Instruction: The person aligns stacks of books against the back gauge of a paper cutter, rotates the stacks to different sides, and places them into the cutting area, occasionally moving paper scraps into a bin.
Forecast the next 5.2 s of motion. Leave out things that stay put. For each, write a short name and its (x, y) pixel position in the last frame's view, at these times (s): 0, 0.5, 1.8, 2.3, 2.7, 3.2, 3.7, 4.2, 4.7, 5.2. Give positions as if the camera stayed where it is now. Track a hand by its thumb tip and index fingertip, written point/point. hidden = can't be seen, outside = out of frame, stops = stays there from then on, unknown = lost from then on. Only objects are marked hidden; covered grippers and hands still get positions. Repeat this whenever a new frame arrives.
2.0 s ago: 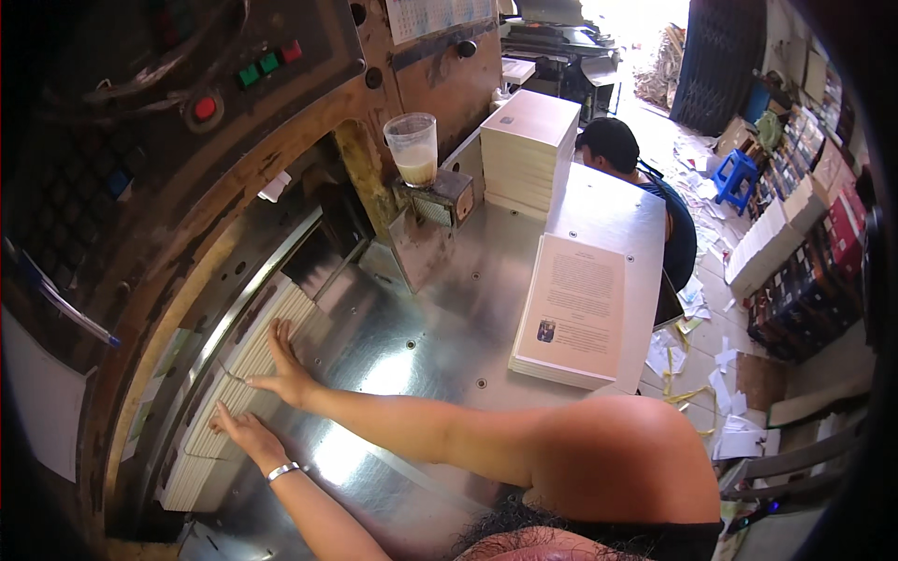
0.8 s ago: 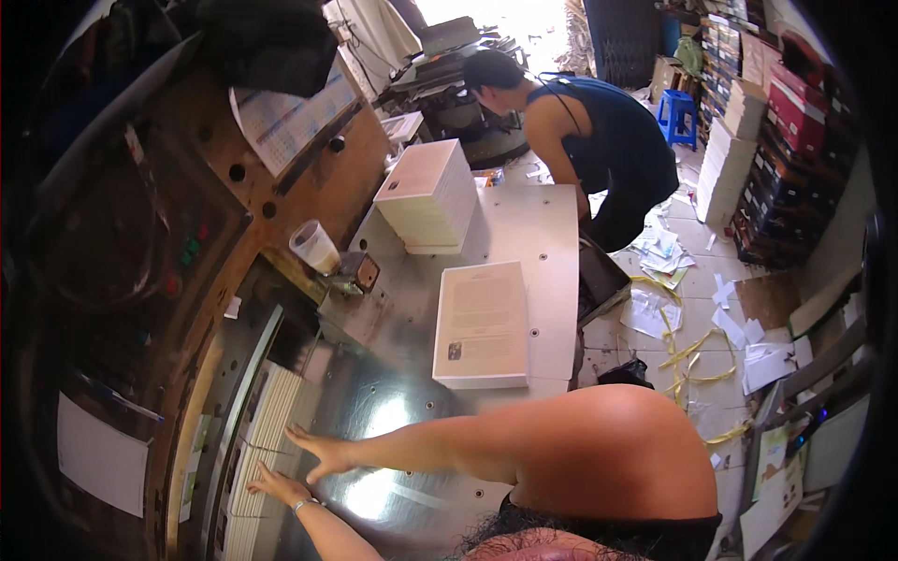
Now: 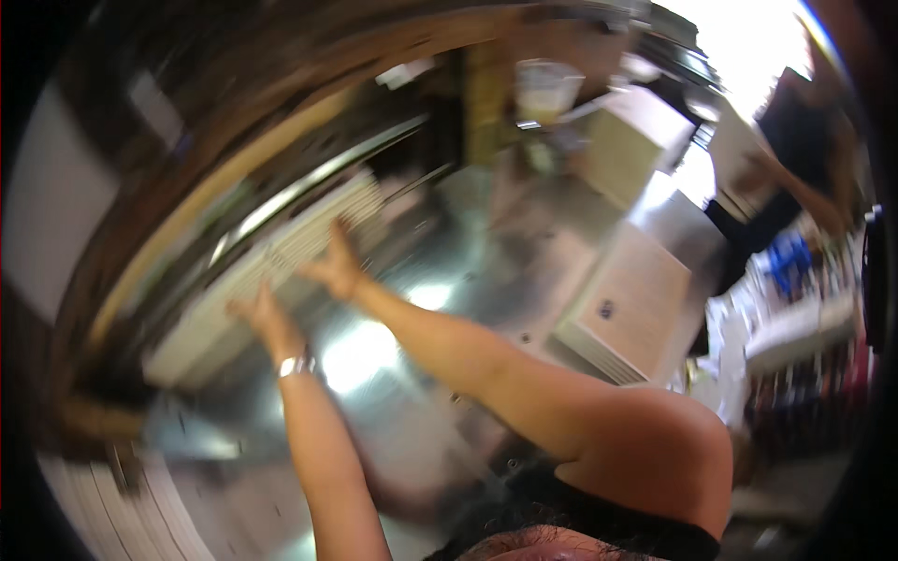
stack of white paperback books: (330, 224) (298, 245) (299, 250) (301, 247) (304, 250) (299, 252) (293, 255) (297, 256) (316, 235) (333, 233)
left hand: (263, 294)/(248, 279) (271, 265)/(224, 291) (269, 260)/(227, 285) (181, 313)/(174, 352) (183, 315)/(174, 345) (181, 316)/(170, 346) (182, 316)/(172, 346) (184, 319)/(173, 347) (197, 320)/(201, 304) (222, 289)/(212, 304)
right hand: (294, 268)/(335, 213) (289, 262)/(335, 203) (293, 253)/(339, 201) (299, 255)/(342, 198) (310, 243)/(345, 195) unknown

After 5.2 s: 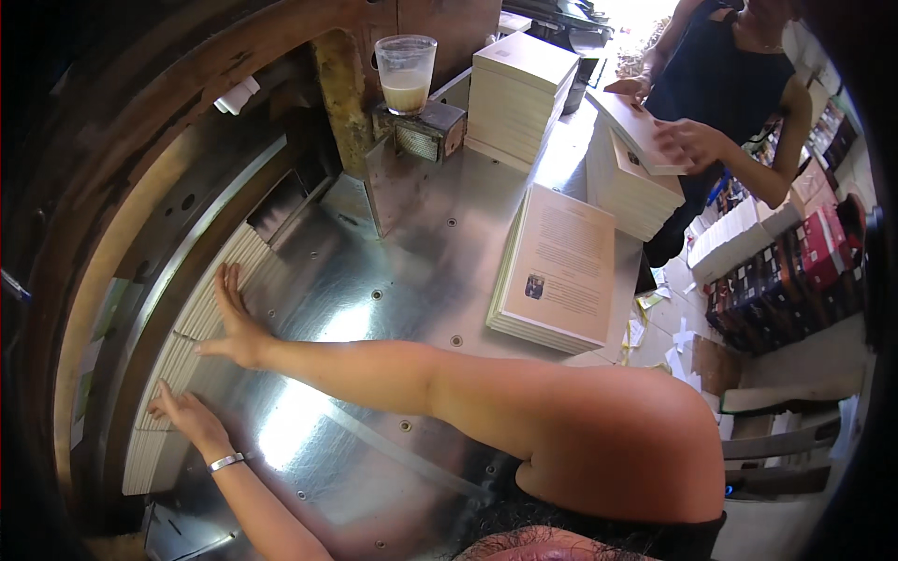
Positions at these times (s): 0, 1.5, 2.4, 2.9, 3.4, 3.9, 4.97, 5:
left hand: (151, 381)/(151, 397) (381, 477)/(307, 474) outside outside outside outside outside (289, 558)/outside
right hand: (196, 347)/(226, 259) (216, 341)/(218, 255) (575, 406)/(526, 396) (565, 427)/(533, 392) (564, 421)/(534, 390) (564, 418)/(534, 390) (485, 477)/(415, 456) (459, 489)/(385, 472)

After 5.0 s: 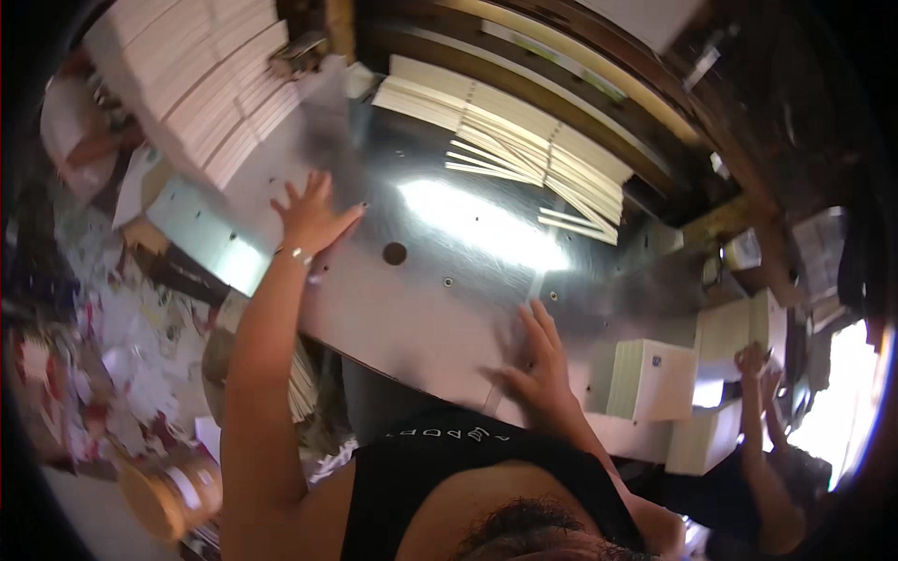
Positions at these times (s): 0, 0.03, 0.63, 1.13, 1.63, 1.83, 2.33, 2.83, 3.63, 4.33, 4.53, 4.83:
bunch of paper trimming strips: (420, 102) (420, 102) (408, 105) (352, 193) hidden hidden hidden hidden hidden hidden hidden hidden
bunch of paper trimming strips: (498, 149) (498, 149) (498, 149) (498, 149) (490, 181) (494, 182) (426, 243) hidden hidden hidden hidden hidden
bunch of paper trimming strips: (582, 201) (582, 201) (582, 201) (582, 201) (582, 201) (582, 201) (582, 201) (568, 224) (569, 230) (487, 291) (386, 328) (303, 442)
left hand: (346, 215)/(315, 176) (360, 207)/(322, 170) (363, 208)/(326, 175) (329, 175)/(300, 157) unknown
right hand: (497, 371)/(524, 309) (488, 350)/(511, 287) (419, 128)/(441, 88) (375, 215)/(390, 190) (490, 152)/(516, 128) (491, 136)/(521, 121) (438, 279)/(457, 211) (563, 212)/(586, 179) (561, 199)/(580, 178) (501, 299)/(518, 226) (423, 326)/(403, 249) (358, 455)/(297, 370)

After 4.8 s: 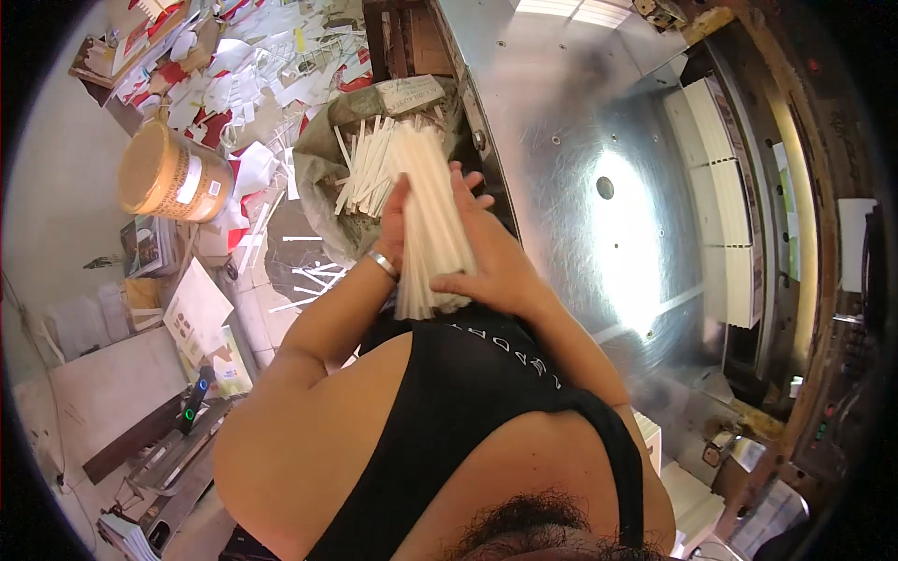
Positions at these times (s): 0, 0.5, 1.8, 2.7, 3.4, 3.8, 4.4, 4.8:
stack of white paperback books: (741, 285) (741, 285) (722, 272) (724, 283) (638, 277) (641, 275) (662, 290) (664, 299)
bunch of paper trimming strips: (428, 224) (362, 164) hidden hidden hidden hidden hidden hidden
left hand: (404, 165)/(462, 160) (384, 138)/(363, 137) (485, 146)/(496, 122) (505, 152)/(515, 132) (549, 210)/(557, 167) (573, 310)/(593, 256) (575, 366)/(614, 318) (572, 360)/(614, 315)
right hand: (433, 284)/(465, 172) (545, 284)/(599, 227) (749, 306)/(736, 311) (733, 319)/(729, 325) (680, 327)/(681, 312) (694, 273)/(719, 274) (632, 326)/(672, 308) (718, 334)/(756, 312)

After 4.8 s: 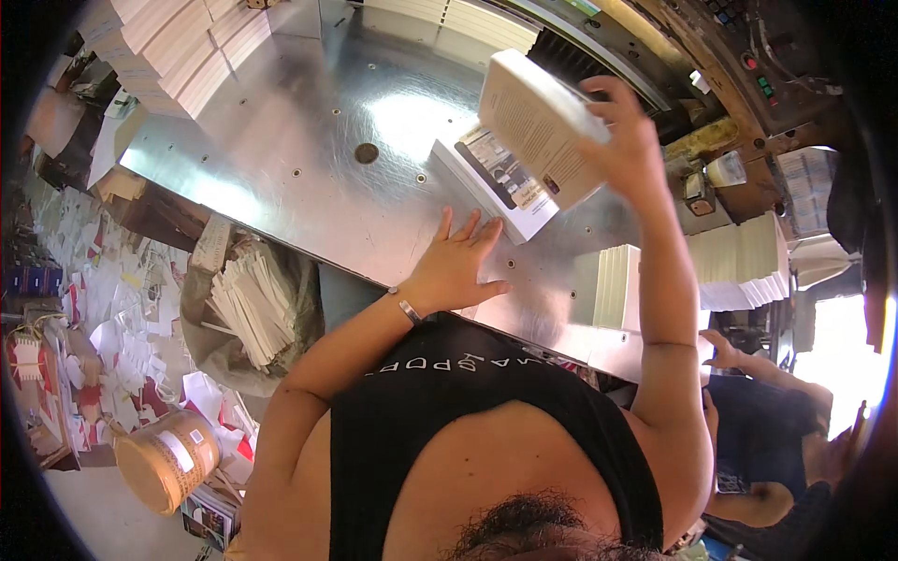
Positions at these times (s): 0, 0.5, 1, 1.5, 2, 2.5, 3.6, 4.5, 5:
stack of white paperback books: (516, 161) (504, 159) (385, 235) (399, 261) (466, 219) (451, 226) (450, 228) hidden hidden
left hand: (503, 284)/(494, 218) (410, 265)/(400, 219) (276, 260)/(312, 259) (349, 307)/(326, 250) (398, 258)/(378, 188) (404, 263)/(393, 200) (373, 211)/(379, 199) (297, 156)/(269, 144) (297, 155)/(269, 145)
right hand: (583, 134)/(594, 80) (558, 170)/(542, 160) (439, 208)/(407, 197) (464, 225)/(462, 177) (524, 262)/(549, 202) (497, 269)/(530, 210) (531, 257)/(501, 213) unknown

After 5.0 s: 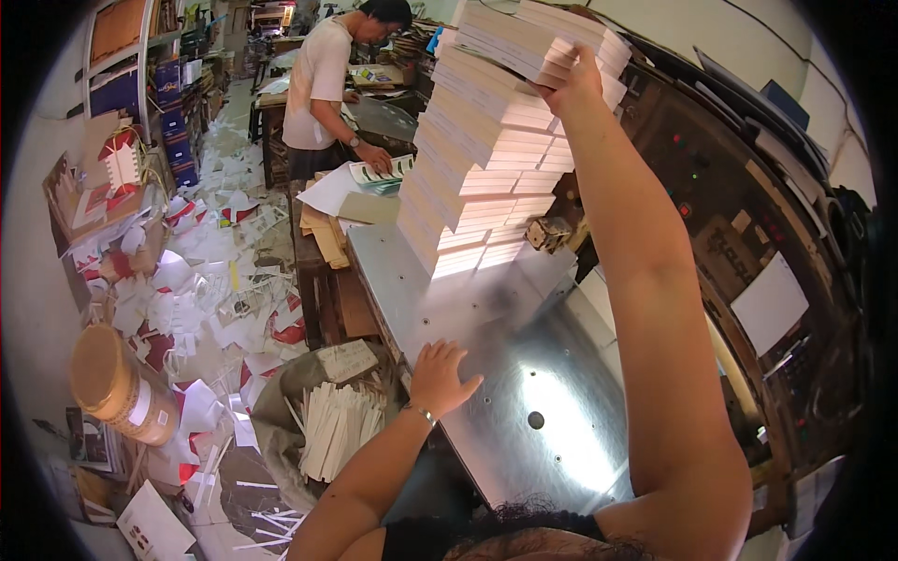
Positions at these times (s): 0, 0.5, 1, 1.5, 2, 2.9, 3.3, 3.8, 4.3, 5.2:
stack of white paperback books: (519, 45) (537, 59) (537, 59) (537, 59) hidden hidden hidden hidden hidden hidden
stack of white paperback books: (603, 302) (603, 302) (603, 302) (648, 349) (645, 358) (633, 483) (650, 485) (657, 473) (679, 479) (534, 484)
left hand: (476, 374)/(462, 349) (468, 376)/(455, 354) (456, 371)/(447, 345) (444, 370)/(437, 343) (452, 370)/(442, 346) (498, 435)/(500, 409) (546, 538)/(560, 483) (560, 551)/(588, 506) (557, 548)/(588, 509) (418, 443)/(418, 442)
right hand: (576, 40)/(566, 50) (614, 110)/(596, 123) (643, 361)/(649, 383) (657, 356)/(650, 372) (660, 366)/(661, 377) (637, 467)/(641, 451) (632, 452)/(662, 424) (605, 498)/(628, 468) (690, 459)/(701, 439) (555, 469)/(544, 450)

